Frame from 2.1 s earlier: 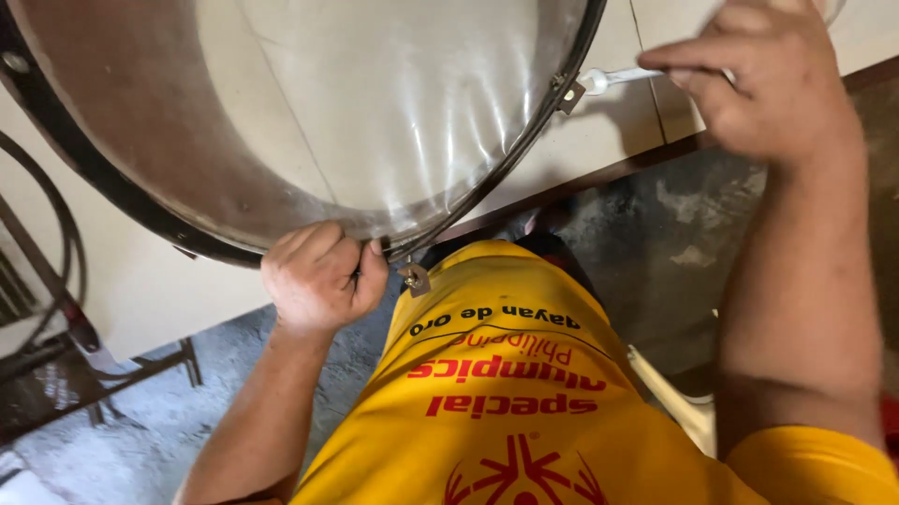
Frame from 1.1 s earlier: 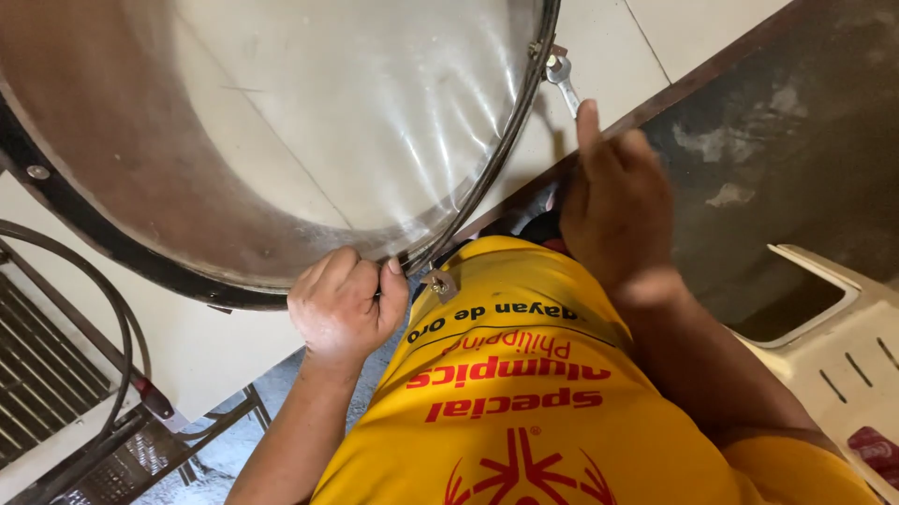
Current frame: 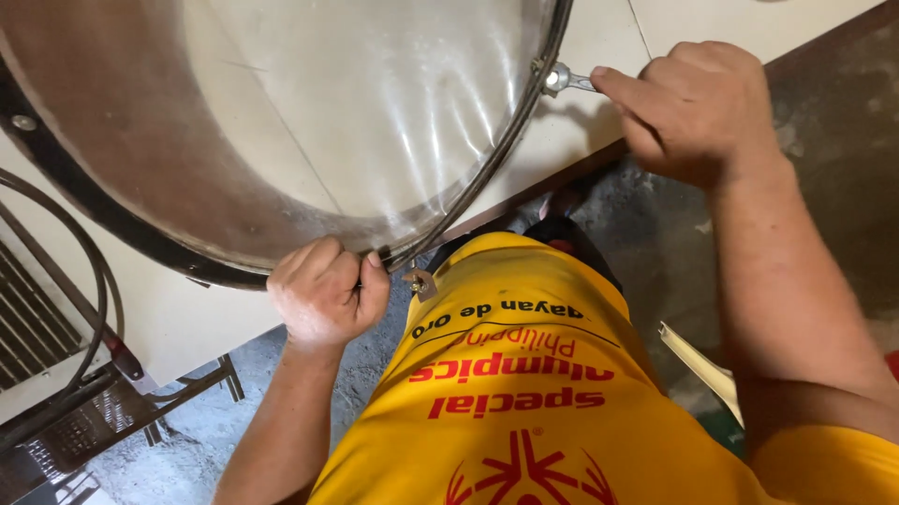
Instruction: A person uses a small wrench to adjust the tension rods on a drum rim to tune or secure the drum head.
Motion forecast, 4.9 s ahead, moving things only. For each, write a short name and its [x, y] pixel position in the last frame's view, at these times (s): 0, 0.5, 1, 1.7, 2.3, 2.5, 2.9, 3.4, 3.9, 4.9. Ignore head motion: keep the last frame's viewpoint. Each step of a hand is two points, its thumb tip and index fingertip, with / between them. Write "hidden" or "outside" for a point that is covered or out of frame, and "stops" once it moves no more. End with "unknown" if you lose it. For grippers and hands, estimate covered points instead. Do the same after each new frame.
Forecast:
drum with clear head and black rim: [288, 115] [287, 124] [272, 129] [275, 127] [286, 122] [288, 121] [288, 125] [289, 132] [272, 116] [269, 128]
small silver wrench: [582, 83] [581, 55] [589, 108] [568, 113] [557, 110] [564, 110] [594, 98] [593, 45] [598, 95] [587, 85]
right hand: [642, 87]/[593, 83] [652, 45]/[600, 33] [624, 132]/[607, 116] [589, 191]/[577, 125] [561, 169]/[560, 123] [571, 158]/[567, 116] [614, 110]/[605, 97] [651, 4]/[600, 15] [622, 103]/[614, 97] [640, 103]/[606, 82]

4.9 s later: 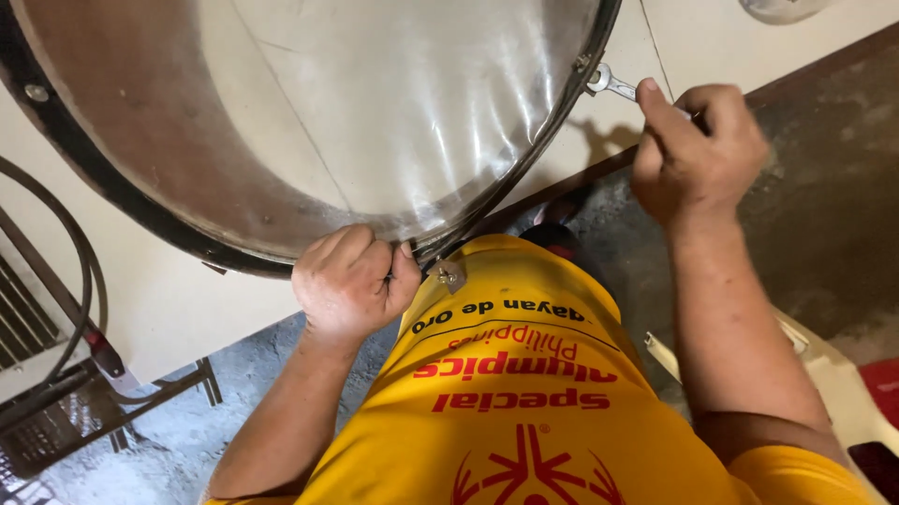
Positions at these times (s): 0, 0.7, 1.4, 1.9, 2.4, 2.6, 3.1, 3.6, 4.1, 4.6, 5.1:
small silver wrench: [625, 91] [620, 106] [615, 123] [585, 132] [587, 129] [592, 122] [605, 124] [621, 114] [633, 64] [628, 64] [626, 51]

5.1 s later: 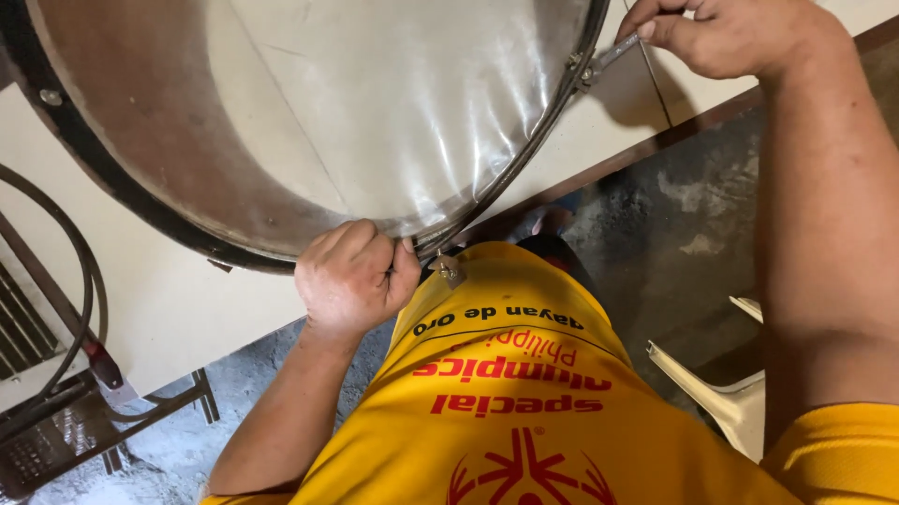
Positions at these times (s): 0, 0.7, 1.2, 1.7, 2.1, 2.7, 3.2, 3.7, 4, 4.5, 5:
drum with clear head and black rim: [316, 109] [312, 92] [299, 91] [294, 95] [297, 99] [328, 94] [310, 90] [289, 101] [290, 97] [323, 92] [343, 94]
small silver wrench: [615, 52] [616, 87] [587, 105] [582, 96] [594, 95] [595, 58] [628, 100] [590, 99] [592, 96] [611, 87] [592, 56]
right hand: [642, 31]/[623, 39] [640, 142]/[628, 101] [608, 169]/[594, 119] [586, 170]/[581, 112] [620, 154]/[598, 112] [666, 1]/[606, 40] [664, 135]/[647, 115] [621, 161]/[602, 114] [612, 155]/[597, 116] [652, 96]/[629, 102] [644, 4]/[600, 26]

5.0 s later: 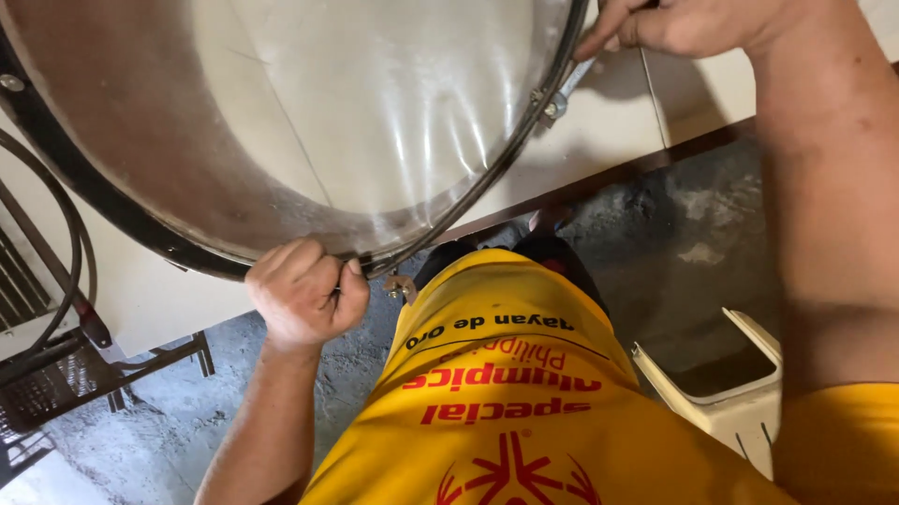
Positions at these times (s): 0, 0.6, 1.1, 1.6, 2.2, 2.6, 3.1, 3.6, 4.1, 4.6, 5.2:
drum with clear head and black rim: [298, 112] [256, 106] [237, 111] [247, 114] [302, 107] [279, 93] [248, 107] [254, 112] [306, 102] [275, 95] [256, 106]
small silver wrench: [573, 80] [570, 147] [551, 139] [578, 129] [575, 83] [601, 119] [557, 141] [589, 116] [602, 69] [579, 139] [569, 137]
right hand: [630, 31]/[583, 49] [601, 181]/[585, 155] [565, 190]/[561, 155] [621, 176]/[586, 143] [607, 30]/[585, 54] [660, 136]/[645, 119] [574, 195]/[564, 158] [650, 143]/[607, 118] [687, 39]/[619, 51] [617, 167]/[594, 147] [587, 173]/[588, 164]

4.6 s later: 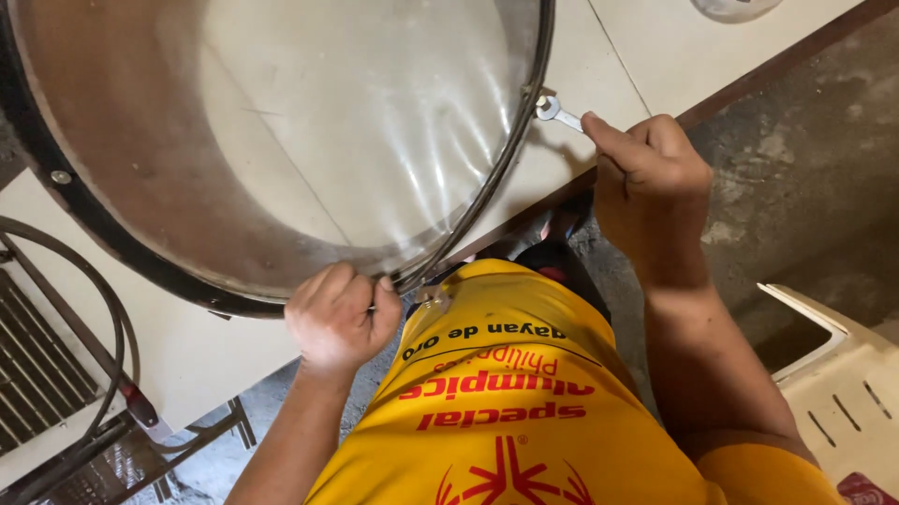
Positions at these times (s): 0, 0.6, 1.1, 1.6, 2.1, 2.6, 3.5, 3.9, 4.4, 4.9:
drum with clear head and black rim: [284, 135] [268, 147] [309, 138] [290, 133] [272, 140] [277, 117] [268, 124] [265, 132] [262, 130] [273, 126]
small silver wrench: [569, 121] [559, 120] [560, 73] [579, 120] [551, 124] [576, 92] [569, 111] [569, 119] [546, 117] [586, 83]
right hand: [612, 139]/[585, 124] [584, 150]/[583, 141] [615, 6]/[565, 50] [631, 129]/[595, 119] [551, 203]/[560, 135] [643, 98]/[585, 85] [616, 139]/[586, 115] [604, 161]/[585, 129] [563, 166]/[551, 125] [655, 73]/[595, 70]

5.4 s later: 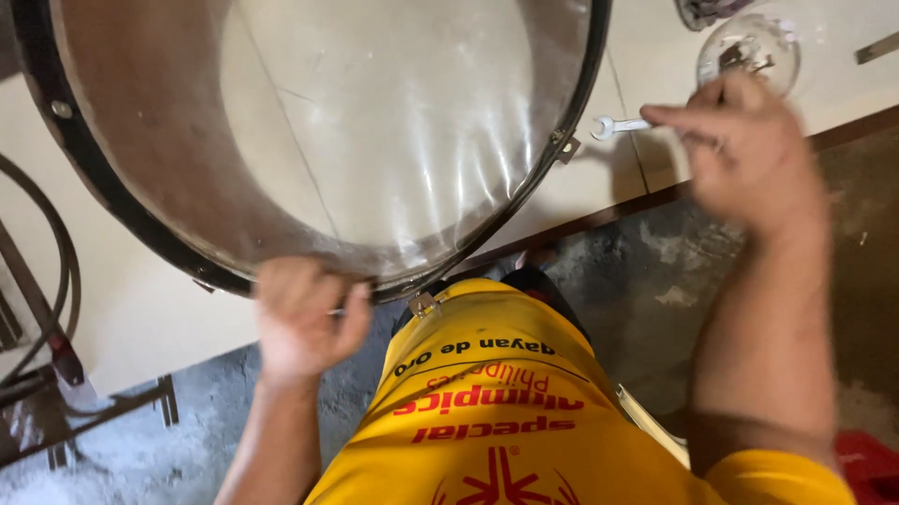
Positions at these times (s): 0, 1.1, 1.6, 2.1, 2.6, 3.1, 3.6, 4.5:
drum with clear head and black rim: [316, 129] [327, 109] [341, 104] [353, 111] [356, 97] [356, 108] [370, 114] [387, 123]
small silver wrench: [629, 125] [589, 166] [589, 126] [619, 140] [588, 171] [589, 179] [585, 182] [613, 147]
left hand: [353, 280]/[338, 298] [164, 207]/[69, 168] [172, 201]/[72, 173] [148, 175]/[62, 173] [174, 210]/[68, 169] [161, 211]/[65, 176] [161, 219]/[73, 177] [179, 228]/[85, 188]
right hand: [675, 127]/[648, 119] [619, 218]/[597, 176] [645, 84]/[594, 103] [670, 147]/[642, 129] [613, 211]/[599, 177] [612, 216]/[601, 189] [599, 224]/[598, 189] [657, 162]/[628, 151]

